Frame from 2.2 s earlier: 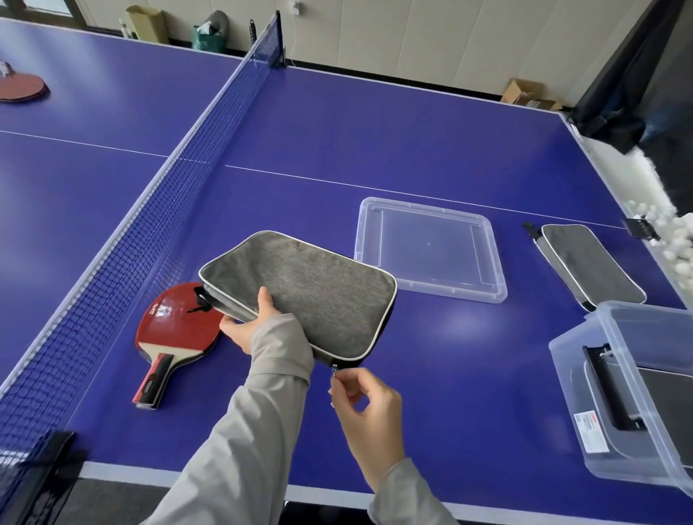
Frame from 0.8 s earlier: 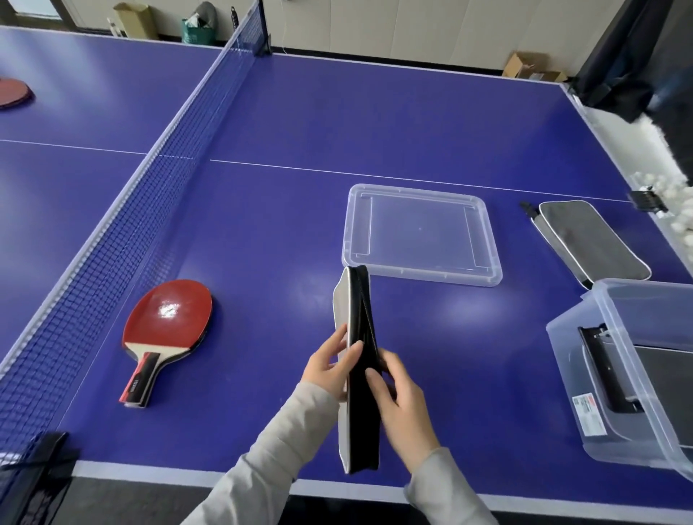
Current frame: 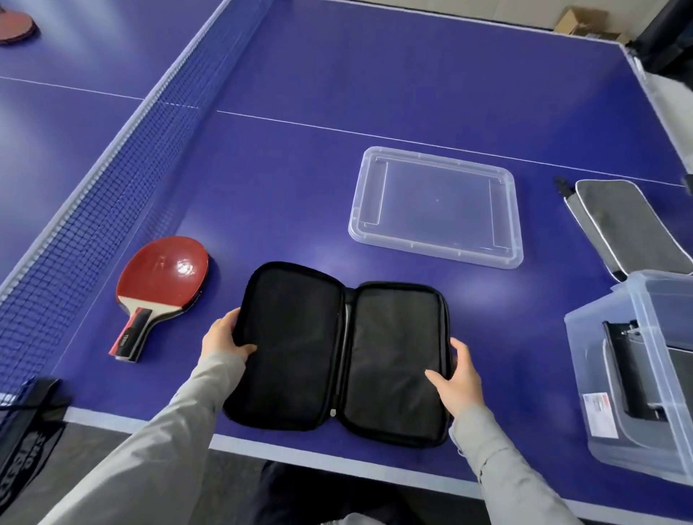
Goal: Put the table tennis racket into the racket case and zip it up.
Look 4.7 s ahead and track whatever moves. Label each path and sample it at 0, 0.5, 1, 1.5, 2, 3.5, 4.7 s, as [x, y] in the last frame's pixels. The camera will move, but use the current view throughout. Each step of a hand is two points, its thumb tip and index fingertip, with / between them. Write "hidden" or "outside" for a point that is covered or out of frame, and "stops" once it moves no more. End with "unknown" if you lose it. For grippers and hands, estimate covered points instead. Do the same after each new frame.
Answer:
red racket with short black-and-red handle: [159, 286] [159, 286] [159, 286] [164, 287] [167, 286] [391, 331] [393, 337]
left hand: [254, 350]/[245, 312] [277, 348]/[268, 318] [272, 355]/[262, 321] [159, 340]/[124, 328] [151, 334]/[135, 338] [397, 387]/[374, 384] [288, 373]/[245, 358]
right hand: [428, 371]/[447, 339] [407, 377]/[423, 337] [380, 373]/[393, 339] [382, 379]/[402, 347] [392, 386]/[414, 355] [429, 414]/[441, 374] [429, 414]/[440, 376]

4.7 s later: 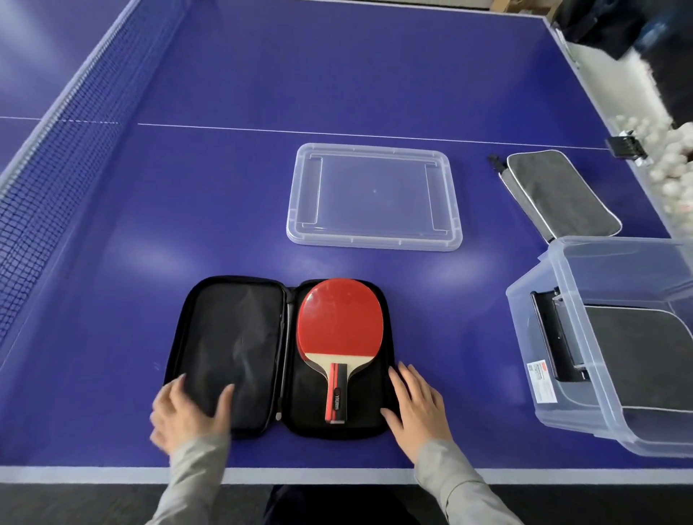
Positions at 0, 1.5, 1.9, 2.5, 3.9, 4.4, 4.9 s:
grey zippered racket case: [284, 356] [344, 358] [343, 359] [354, 362] [313, 304] [319, 317] [318, 342]
left hand: [231, 391]/[183, 382] [304, 361]/[274, 343] [322, 337]/[294, 336] [341, 342]/[308, 321] [289, 296]/[253, 307] [284, 307]/[256, 288] [290, 337]/[270, 279]
right hand: [382, 407]/[390, 368] [387, 358]/[398, 350] [393, 358]/[394, 333] [409, 354]/[409, 329] [397, 368]/[401, 377] [416, 334]/[415, 333] [405, 292]/[405, 289]

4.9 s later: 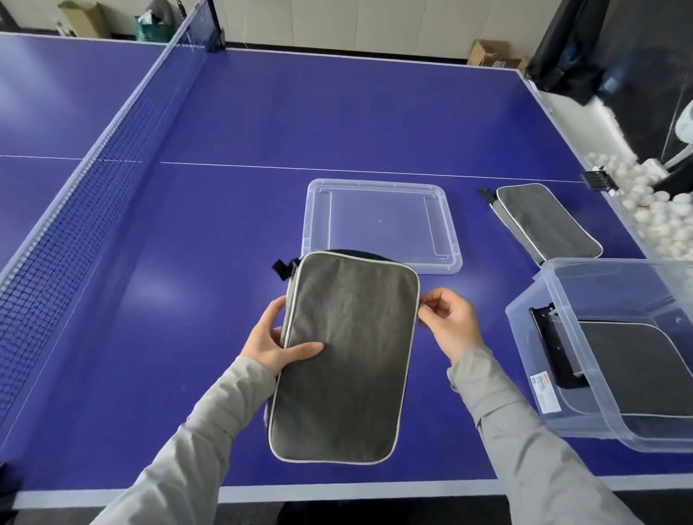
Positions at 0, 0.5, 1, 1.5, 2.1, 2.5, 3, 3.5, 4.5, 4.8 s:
grey zippered racket case: [343, 356] [330, 360] [333, 356] [314, 332] [304, 290] [339, 303] [366, 325] [479, 357] outside [680, 347]
left hand: [324, 349]/[301, 299] [323, 357]/[319, 296] [332, 355]/[339, 294] [298, 319]/[263, 286] [287, 310]/[274, 302] [218, 304]/[238, 307] [296, 320]/[292, 286] [395, 341]/[385, 299] [688, 355]/[644, 304] [650, 364]/[591, 322]
right hand: [419, 309]/[420, 306] [418, 293]/[417, 290] [388, 280]/[382, 279] [387, 313]/[401, 289] [364, 312]/[390, 296] [406, 317]/[422, 300] [445, 333]/[461, 310] [580, 381]/[607, 363] outside outside

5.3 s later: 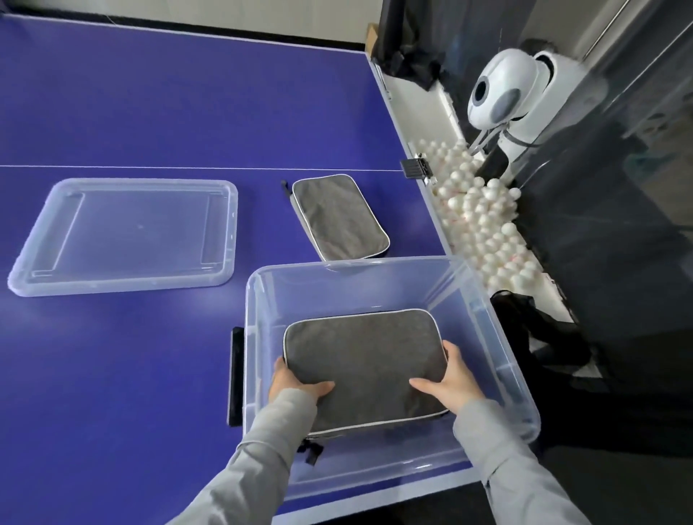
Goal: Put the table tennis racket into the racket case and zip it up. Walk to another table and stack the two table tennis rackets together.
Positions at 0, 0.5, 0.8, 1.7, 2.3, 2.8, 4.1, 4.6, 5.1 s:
left hand: [332, 382]/[291, 359] [335, 383]/[292, 362] [335, 378]/[279, 344] [192, 440]/[120, 412] outside outside unknown
right hand: [411, 383]/[435, 344] [410, 385]/[433, 345] [410, 384]/[436, 343] [288, 379]/[291, 326] outside outside outside unknown

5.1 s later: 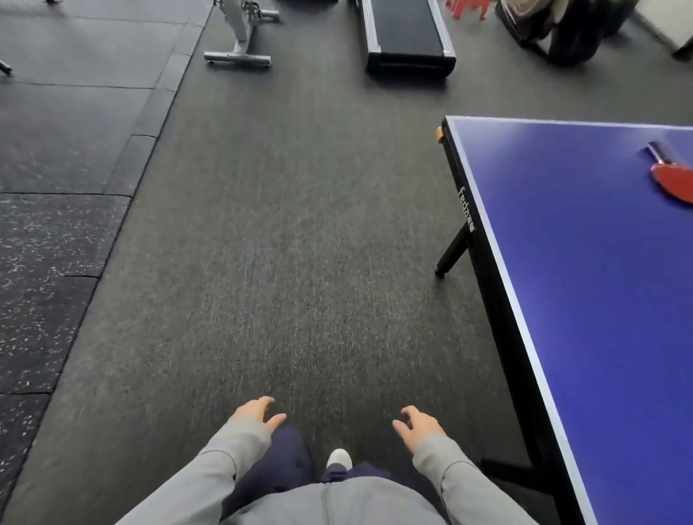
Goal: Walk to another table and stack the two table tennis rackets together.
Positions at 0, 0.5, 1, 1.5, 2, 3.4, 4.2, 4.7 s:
left hand: [281, 415]/[270, 403] [254, 251]/[244, 251] [306, 167]/[297, 167] [353, 111]/[346, 114] [374, 63]/[369, 66] [546, 53]/[546, 59] [631, 87]/[633, 96] outside
right hand: [395, 421]/[403, 412] [352, 257]/[360, 258] [379, 182]/[386, 187] [407, 124]/[412, 132] [420, 89]/[425, 98] [549, 79]/[550, 90] [639, 115]/[635, 126] [664, 147]/[650, 158]

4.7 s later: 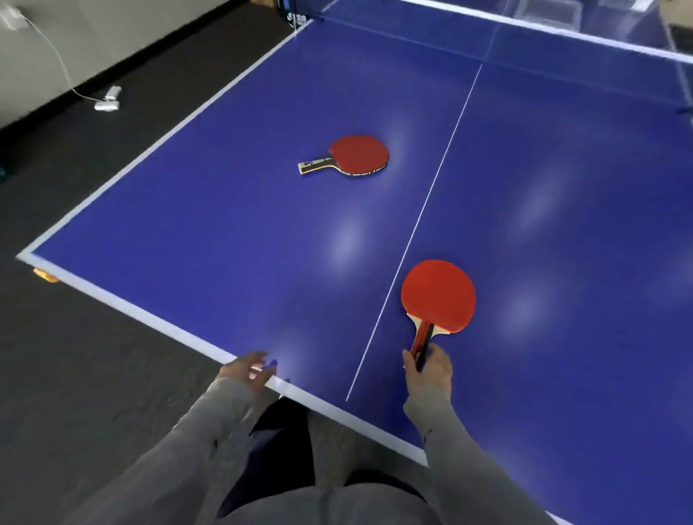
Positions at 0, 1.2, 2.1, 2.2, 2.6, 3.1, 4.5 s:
bright red racket with red-striped handle: [436, 304] [425, 248] [420, 292] [422, 296] [381, 275] [357, 265] [430, 299]
dark red racket with black handle: [351, 157] [353, 156] [343, 262] [345, 267] [339, 265] [325, 261] [399, 275]
left hand: [272, 371]/[266, 359] [329, 178]/[322, 175] [332, 312]/[324, 306] [339, 317]/[329, 313] [328, 326]/[332, 314] [326, 323]/[334, 315] [395, 346]/[384, 347]
right hand: [406, 351]/[424, 352] [397, 294]/[409, 293] [402, 348]/[416, 346] [405, 355]/[419, 351] [364, 327]/[379, 325] [332, 310]/[348, 312] [434, 444]/[464, 430]

